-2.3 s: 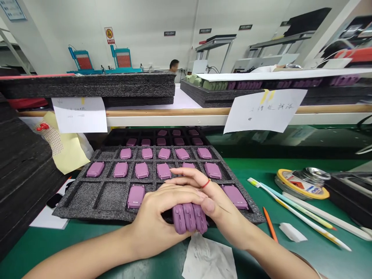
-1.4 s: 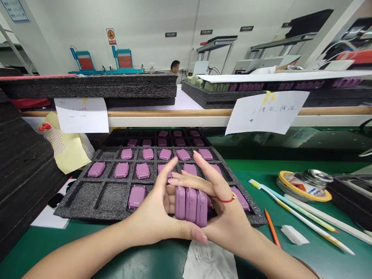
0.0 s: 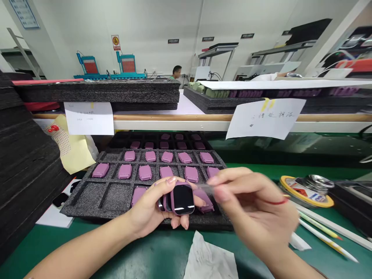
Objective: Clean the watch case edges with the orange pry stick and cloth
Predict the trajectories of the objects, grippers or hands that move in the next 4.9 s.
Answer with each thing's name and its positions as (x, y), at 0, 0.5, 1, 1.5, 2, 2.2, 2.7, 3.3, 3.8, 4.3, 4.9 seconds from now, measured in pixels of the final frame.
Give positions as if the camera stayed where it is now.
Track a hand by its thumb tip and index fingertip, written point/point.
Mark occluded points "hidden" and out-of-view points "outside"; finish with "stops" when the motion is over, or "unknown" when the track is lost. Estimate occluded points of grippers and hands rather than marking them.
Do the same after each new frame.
purple smartwatch case: (183, 199) (179, 200) (180, 201) (180, 199) (185, 199) (185, 196) (187, 178) (191, 173) stops
purple smartwatch case: (169, 201) (164, 200) (166, 203) (167, 201) (167, 182) (167, 183) (161, 188) (177, 198) stops
purple smartwatch case: (162, 203) (158, 201) (159, 203) (160, 203) (158, 184) (158, 185) (158, 200) (165, 204) stops
clear protective film: (203, 188) (180, 172) (193, 184) (181, 197) hidden hidden hidden hidden hidden hidden hidden
clear protective film: hidden hidden hidden hidden hidden hidden hidden (177, 198) (182, 167) (185, 167) (178, 198)
left hand: (177, 175)/(193, 189) (175, 174)/(195, 193) (176, 176)/(196, 196) (176, 176)/(192, 191) (180, 177)/(181, 188) (182, 178)/(185, 196) (164, 164)/(174, 185) (178, 172)/(188, 195) (176, 170)/(194, 197) stops
right hand: (212, 188)/(218, 197) (176, 218)/(179, 181) (210, 209)/(198, 202) (191, 222)/(174, 215) (179, 216)/(183, 181) (181, 210)/(180, 177) (189, 182)/(187, 169) (182, 205)/(184, 209) (188, 209)/(194, 180) (192, 201)/(196, 170) (197, 217)/(178, 215)

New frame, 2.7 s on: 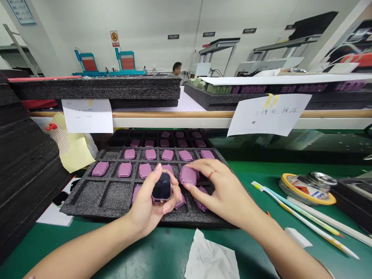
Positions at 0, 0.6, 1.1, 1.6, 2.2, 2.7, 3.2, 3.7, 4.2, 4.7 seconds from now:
purple smartwatch case: (162, 187) (178, 196) (178, 199) (178, 199) (178, 197) (184, 205) (180, 201) (187, 196) (189, 202) (190, 201)
purple smartwatch case: (158, 198) (165, 203) (163, 203) (163, 203) (164, 203) (164, 189) (164, 201) (164, 187) (167, 191) (168, 190)
clear protective film: hidden (178, 196) (183, 165) (186, 165) (179, 197) hidden hidden hidden hidden hidden
left hand: (164, 162)/(175, 183) (179, 170)/(189, 194) (176, 168)/(195, 196) (177, 169)/(194, 196) (175, 169)/(193, 195) (178, 177)/(182, 196) (179, 170)/(183, 189) (184, 178)/(186, 188) (191, 183)/(191, 196) (190, 184)/(188, 195)
right hand: (190, 180)/(187, 167) (183, 203)/(184, 207) (189, 207)/(195, 179) (193, 199)/(197, 168) (198, 216)/(179, 214) (176, 211)/(176, 186) (176, 213)/(180, 183) (180, 206)/(186, 182) (201, 196)/(211, 216) (192, 208)/(194, 173)

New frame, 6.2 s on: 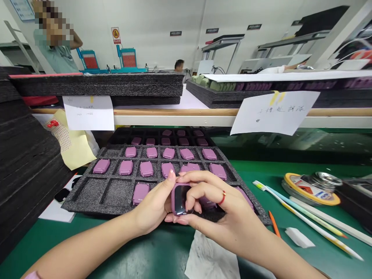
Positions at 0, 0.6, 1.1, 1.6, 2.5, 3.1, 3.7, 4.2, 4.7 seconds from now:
purple smartwatch case: (181, 198) (181, 197) (183, 200) (181, 200) (179, 197) (186, 198) (190, 173) (197, 172) (141, 139)
clear protective film: (181, 198) (181, 197) (215, 177) (221, 179) (181, 197) hidden hidden hidden hidden
left hand: (181, 166)/(201, 206) (178, 166)/(203, 187) (178, 166)/(212, 188) (176, 166)/(212, 186) (179, 169)/(192, 191) (174, 166)/(180, 189) (181, 170)/(170, 198) (213, 181)/(189, 166) (151, 149)/(144, 142)
right hand: (181, 211)/(189, 212) (180, 210)/(188, 207) (221, 189)/(229, 193) (227, 193)/(234, 193) (194, 214)/(179, 211) (185, 209)/(182, 180) (190, 176)/(191, 162) (224, 153)/(204, 152) (221, 155)/(198, 158)

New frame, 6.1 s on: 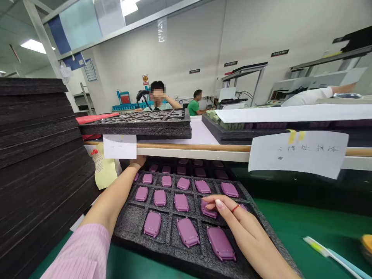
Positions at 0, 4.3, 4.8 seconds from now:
black foam tray of purple watch cases: (177, 212) outside hidden

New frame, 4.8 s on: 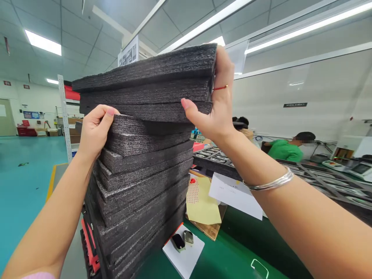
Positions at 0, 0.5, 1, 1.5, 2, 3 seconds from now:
black foam tray of purple watch cases: (148, 84) (151, 98) (156, 93) (165, 91) (165, 91) hidden
right hand: (177, 99)/(209, 35) (122, 94)/(132, 59) (137, 127)/(155, 98) (149, 238)/(155, 175) unknown

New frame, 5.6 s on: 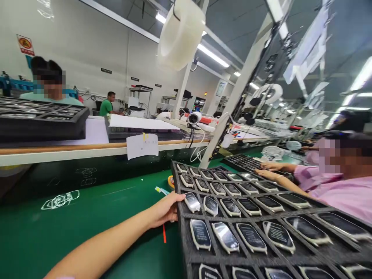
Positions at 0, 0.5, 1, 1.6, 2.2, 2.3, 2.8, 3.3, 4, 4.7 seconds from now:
black foam tray of silver watch cases: (262, 225) (121, 257) outside outside (97, 249) stops
orange pry stick: (164, 232) (164, 232) (164, 232) (159, 207) (142, 174) (143, 174) (140, 174) (139, 173) (126, 175) (125, 177)
left hand: (187, 196)/(190, 196) (26, 262)/(46, 246) outside outside (129, 196)/(130, 189) (129, 195)/(130, 189) (128, 189)/(126, 183) (129, 192)/(125, 184) (113, 199)/(113, 195) (112, 200)/(110, 186)

